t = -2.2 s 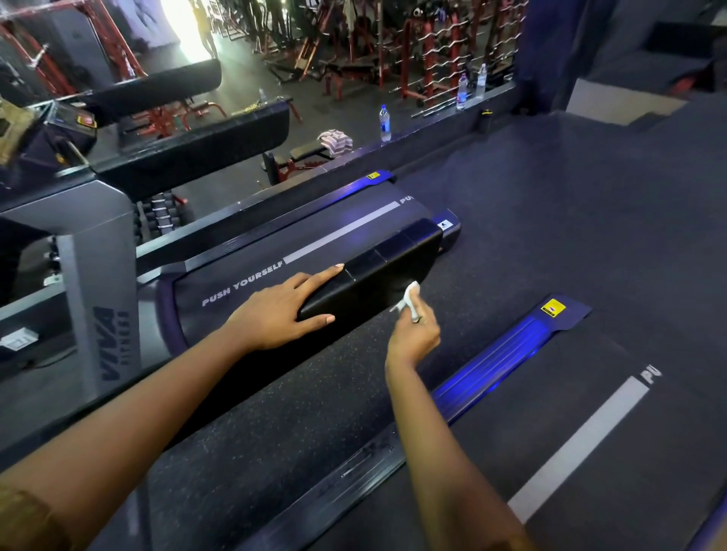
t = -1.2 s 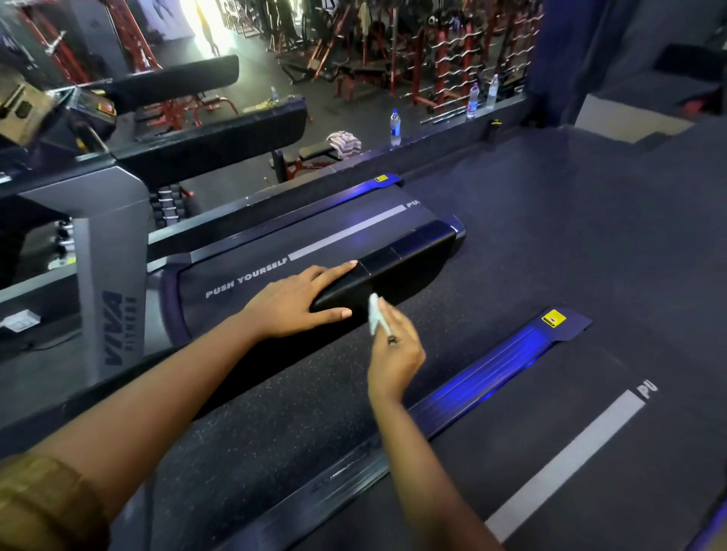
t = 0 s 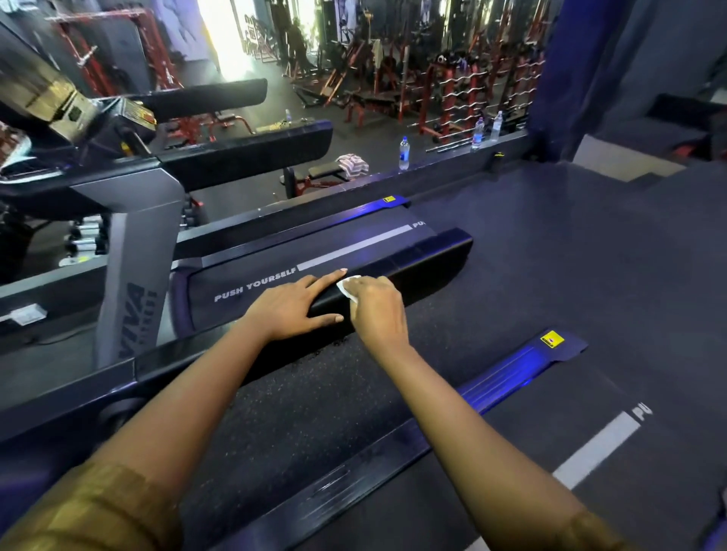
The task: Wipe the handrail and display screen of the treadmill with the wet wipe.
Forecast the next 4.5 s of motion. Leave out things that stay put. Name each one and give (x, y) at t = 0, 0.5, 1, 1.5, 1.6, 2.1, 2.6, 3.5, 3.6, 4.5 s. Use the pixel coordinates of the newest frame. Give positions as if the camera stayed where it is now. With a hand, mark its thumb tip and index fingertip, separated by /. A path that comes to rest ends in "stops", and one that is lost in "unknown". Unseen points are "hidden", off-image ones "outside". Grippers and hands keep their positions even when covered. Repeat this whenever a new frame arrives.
white wet wipe: (346, 286) (415, 293) (398, 326) (342, 341) (393, 319) (330, 328) (364, 300) (299, 308) (333, 289) (348, 309)
left hand: (345, 318)/(349, 264) (328, 332)/(337, 275) (329, 333)/(336, 276) (329, 334)/(336, 276) (330, 333)/(336, 274) (329, 323)/(336, 275) (330, 324)/(337, 276) (272, 345)/(277, 301) (260, 352)/(264, 307) (261, 356)/(258, 306)
right hand: (358, 291)/(347, 278) (407, 302)/(411, 289) (398, 335)/(405, 318) (356, 347)/(365, 326) (392, 331)/(401, 311) (332, 338)/(335, 318) (360, 305)/(363, 293) (318, 317)/(300, 297) (350, 305)/(332, 289) (338, 332)/(343, 308)

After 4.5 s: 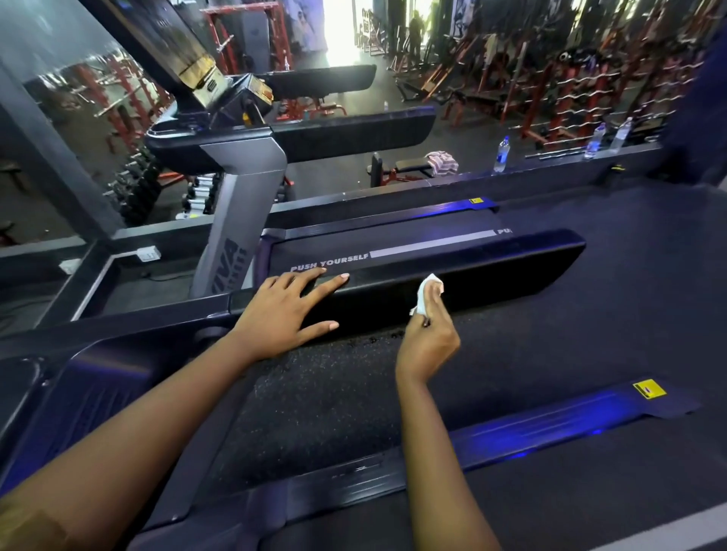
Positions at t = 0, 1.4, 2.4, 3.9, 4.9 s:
white wet wipe: (427, 292) (310, 311) (275, 328) (307, 292) (345, 298)
left hand: (335, 318)/(340, 271) (271, 365)/(259, 303) (244, 398)/(227, 339) (259, 403)/(231, 344) (262, 403)/(230, 350)
right hand: (412, 313)/(422, 290) (327, 328)/(304, 303) (310, 342)/(298, 342) (342, 291)/(310, 302) (371, 298)/(350, 296)

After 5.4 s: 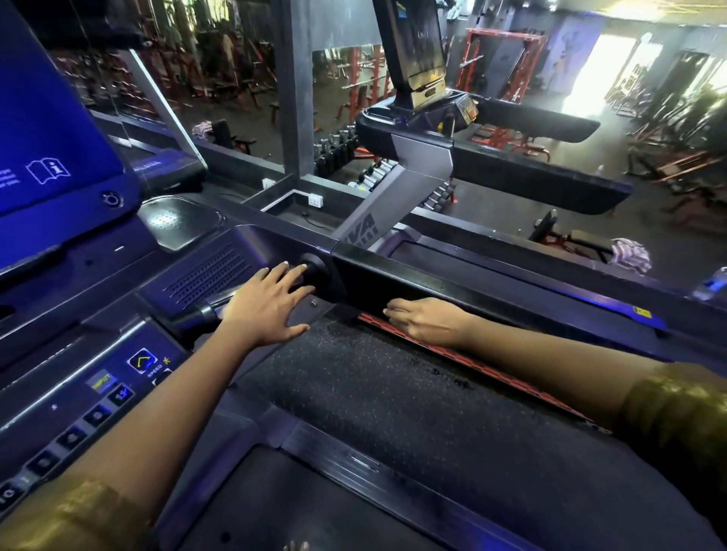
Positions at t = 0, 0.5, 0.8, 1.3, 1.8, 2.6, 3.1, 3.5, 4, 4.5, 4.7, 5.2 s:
white wet wipe: (427, 304) (442, 317) (465, 373) (454, 331) (489, 348) (457, 319) (476, 291) (473, 284) (467, 286) (645, 353) (604, 340) (698, 395)
left hand: (314, 321)/(318, 275) (400, 328)/(433, 269) (397, 321)/(441, 267) (392, 323)/(442, 270) (396, 327)/(443, 269) (392, 324)/(443, 269) (399, 328)/(443, 268) (404, 317)/(426, 246) (393, 324)/(421, 263) (514, 370)/(559, 314) (530, 379)/(581, 324) (563, 398)/(615, 341)
right hand: (413, 325)/(412, 319) (459, 332)/(445, 314) (463, 378)/(466, 376) (446, 331)/(455, 323) (488, 343)/(478, 340) (446, 327)/(465, 317) (476, 321)/(476, 288) (490, 315)/(482, 285) (473, 310)/(476, 274) (657, 387)/(653, 346) (598, 378)/(591, 340) (695, 420)/(704, 387)

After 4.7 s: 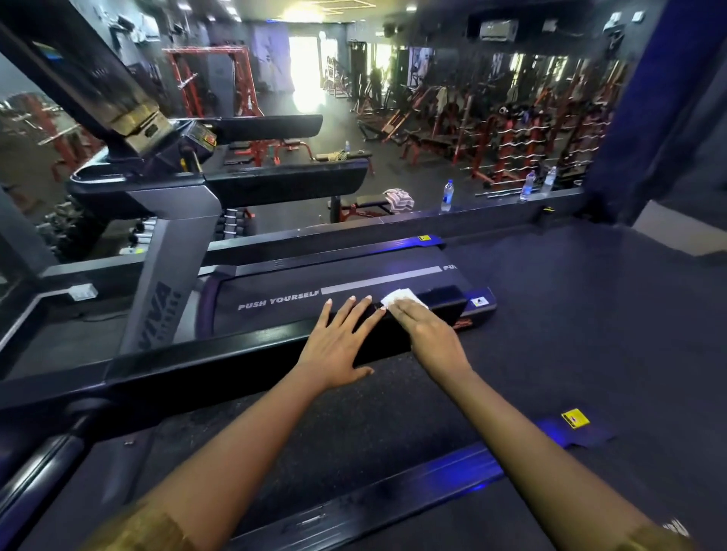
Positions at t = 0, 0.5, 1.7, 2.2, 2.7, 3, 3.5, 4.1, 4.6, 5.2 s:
white wet wipe: (401, 299) (466, 299) (459, 373) (662, 421) outside outside outside outside (686, 272) (564, 248)
left hand: (375, 363)/(381, 298) (402, 360)/(407, 296) (415, 365)/(417, 310) (589, 408)/(592, 373) outside outside outside outside (665, 283)/(651, 277) (561, 273)/(547, 272)
right hand: (413, 329)/(394, 304) (473, 316)/(466, 292) (465, 380)/(463, 363) (674, 424)/(656, 410) outside outside outside outside (695, 271)/(681, 272) (567, 245)/(560, 249)

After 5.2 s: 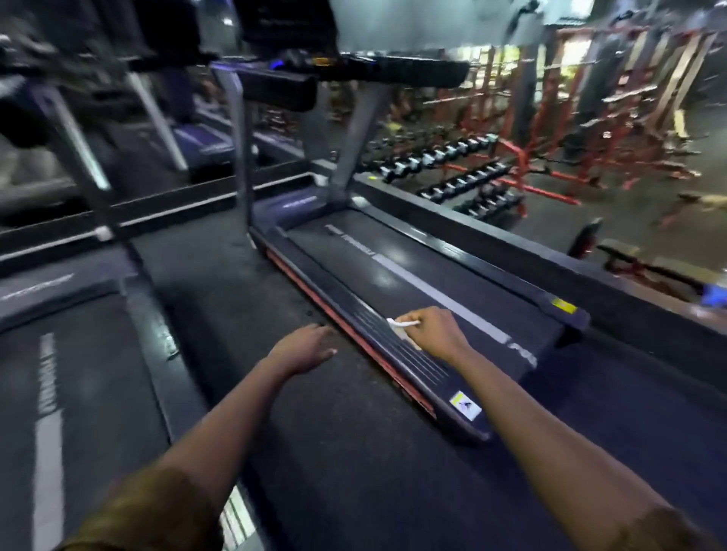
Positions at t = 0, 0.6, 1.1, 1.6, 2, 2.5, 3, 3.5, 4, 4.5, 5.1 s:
white wet wipe: (401, 328) (266, 231) (157, 164) (37, 114) (43, 131) (7, 95) (2, 92) (18, 86) (40, 127) (20, 111) (15, 105)
left hand: (336, 347)/(334, 328) (214, 279)/(196, 268) (104, 171)/(68, 140) (40, 133)/outside (42, 121)/outside (23, 124)/outside (28, 102)/outside (26, 106)/outside (35, 98)/outside stops
right hand: (413, 330)/(395, 324) (267, 227)/(259, 230) (161, 159)/(147, 154) (57, 126)/(33, 106) (53, 141)/(36, 124) (26, 110)/(4, 93) (21, 106)/outside (40, 104)/(17, 85) (57, 144)/(39, 125) (38, 124)/(25, 109) (34, 122)/(20, 103)

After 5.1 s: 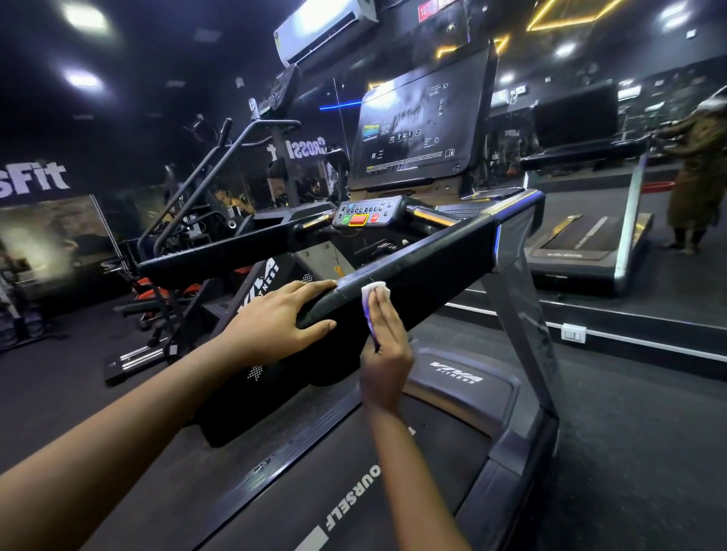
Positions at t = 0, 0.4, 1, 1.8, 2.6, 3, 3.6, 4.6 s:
white wet wipe: (373, 294) (441, 294) (438, 246) (427, 239) (465, 225) (464, 223) (483, 224) (477, 276)
left hand: (342, 325)/(342, 275) (360, 315)/(354, 265) (365, 313)/(360, 262) (365, 313)/(359, 263) (424, 277)/(415, 237) stops
right hand: (383, 322)/(382, 291) (437, 316)/(441, 285) (452, 269)/(438, 244) (445, 250)/(426, 235) (470, 243)/(456, 224) (479, 236)/(462, 222) (489, 243)/(480, 225) (477, 301)/(474, 273)

